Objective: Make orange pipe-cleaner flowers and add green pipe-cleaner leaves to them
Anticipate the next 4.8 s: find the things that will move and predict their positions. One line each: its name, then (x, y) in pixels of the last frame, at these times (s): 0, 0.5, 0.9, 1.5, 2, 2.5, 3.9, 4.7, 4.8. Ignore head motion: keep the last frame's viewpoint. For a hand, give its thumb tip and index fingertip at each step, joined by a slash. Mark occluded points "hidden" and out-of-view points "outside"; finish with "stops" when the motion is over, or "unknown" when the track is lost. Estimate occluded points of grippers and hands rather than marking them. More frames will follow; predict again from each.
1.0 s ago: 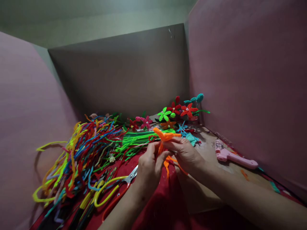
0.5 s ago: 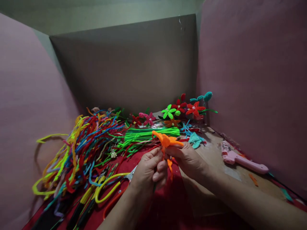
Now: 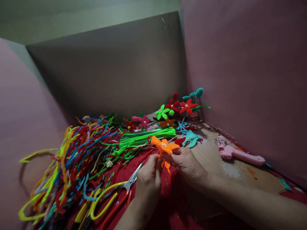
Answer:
orange pipe-cleaner flower: (164, 148) (164, 147) (167, 143) (168, 144) (168, 144) (167, 144) (166, 149) (166, 150) (166, 147)
left hand: (163, 161)/(163, 163) (165, 161)/(167, 169) (157, 153)/(161, 157) (165, 160)/(166, 165) (168, 162)/(172, 167) (170, 159)/(172, 158) (164, 160)/(167, 168) (165, 164)/(167, 173) (167, 163)/(167, 170)
right hand: (164, 155)/(161, 153) (166, 157)/(166, 159) (169, 151)/(172, 151) (168, 151)/(170, 150) (169, 151)/(170, 150) (167, 152)/(166, 152) (166, 158)/(166, 160) (167, 162)/(169, 164) (167, 158)/(167, 159)

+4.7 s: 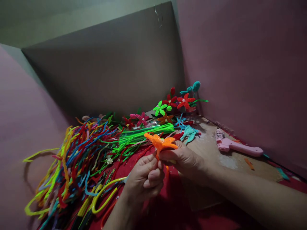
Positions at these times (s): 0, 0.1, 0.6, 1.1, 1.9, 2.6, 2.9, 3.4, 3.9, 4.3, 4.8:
orange pipe-cleaner flower: (160, 144) (160, 141) (161, 142) (163, 142) (164, 142) (157, 144) (155, 152) (157, 152) (155, 159) (158, 157) (160, 162)
left hand: (159, 158)/(161, 166) (162, 156)/(162, 163) (158, 157)/(160, 162) (159, 160)/(161, 163) (158, 158)/(160, 157) (155, 158)/(158, 164) (154, 164)/(151, 184) (126, 152)/(144, 159) (152, 166)/(151, 181) (143, 162)/(151, 168) (144, 152)/(147, 157)
right hand: (160, 156)/(163, 157) (161, 152)/(162, 153) (159, 156)/(155, 154) (158, 154)/(159, 149) (161, 152)/(162, 151) (159, 158)/(161, 160) (157, 168)/(160, 173) (160, 158)/(160, 166) (160, 163)/(157, 167) (161, 165)/(157, 164) (163, 168)/(164, 172)

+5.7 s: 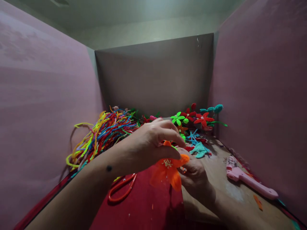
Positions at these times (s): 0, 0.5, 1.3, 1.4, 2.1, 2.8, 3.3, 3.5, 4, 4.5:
orange pipe-cleaner flower: (168, 165) (168, 162) (170, 149) (172, 148) (186, 136) (183, 142) (180, 143) (180, 144) (179, 142) (181, 144)
left hand: (181, 154)/(184, 150) (167, 135)/(165, 143) (178, 165)/(181, 163) (177, 167)/(179, 163) (134, 139)/(134, 136) (173, 157)/(177, 158) (175, 155)/(173, 164) (173, 160)/(175, 166) (169, 155)/(171, 161) (171, 155)/(174, 163)
right hand: (173, 168)/(170, 172) (175, 164)/(172, 164) (177, 158)/(175, 162) (178, 157)/(176, 160) (183, 147)/(182, 146) (179, 149)/(179, 151) (177, 156)/(175, 155) (176, 159)/(176, 160) (174, 152)/(173, 151) (174, 156)/(173, 155)

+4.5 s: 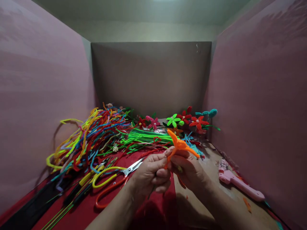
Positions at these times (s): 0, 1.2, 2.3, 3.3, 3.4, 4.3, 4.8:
left hand: (169, 157)/(170, 165) (170, 161)/(167, 168) (164, 160)/(163, 168) (167, 160)/(165, 171) (168, 161)/(167, 172) (165, 163)/(166, 164) (166, 160)/(166, 167)

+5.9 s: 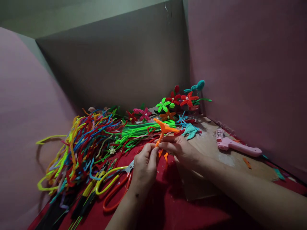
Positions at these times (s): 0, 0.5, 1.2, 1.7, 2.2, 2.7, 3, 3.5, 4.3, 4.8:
orange pipe-cleaner flower: (164, 130) (168, 129) (167, 130) (164, 127) (167, 128) (167, 129) (167, 128) (168, 127) (170, 128) (167, 128)
right hand: (161, 146)/(159, 147) (164, 149)/(162, 146) (164, 144)/(166, 145) (163, 146)/(162, 141) (164, 149)/(162, 145) (164, 145)/(165, 142) (163, 148)/(162, 146) (164, 145)/(165, 143) (163, 145)/(163, 147) (161, 146)/(158, 146)

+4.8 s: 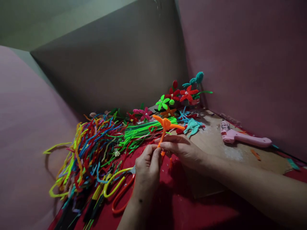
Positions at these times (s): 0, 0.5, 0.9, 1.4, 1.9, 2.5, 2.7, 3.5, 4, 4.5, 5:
left hand: (161, 149)/(163, 153) (165, 150)/(165, 156) (162, 150)/(165, 154) (164, 151)/(166, 159) (162, 149)/(165, 155) (163, 148)/(168, 153) (166, 151)/(164, 146) (161, 147)/(161, 152) (164, 151)/(165, 153) stops
right hand: (162, 146)/(159, 146) (164, 144)/(162, 147) (161, 147)/(158, 149) (164, 144)/(161, 147) (163, 148)/(158, 148) (165, 144)/(166, 146) (165, 142)/(166, 140) (164, 146)/(159, 142) (163, 144)/(162, 144) (163, 148)/(158, 145) (164, 143)/(163, 145)

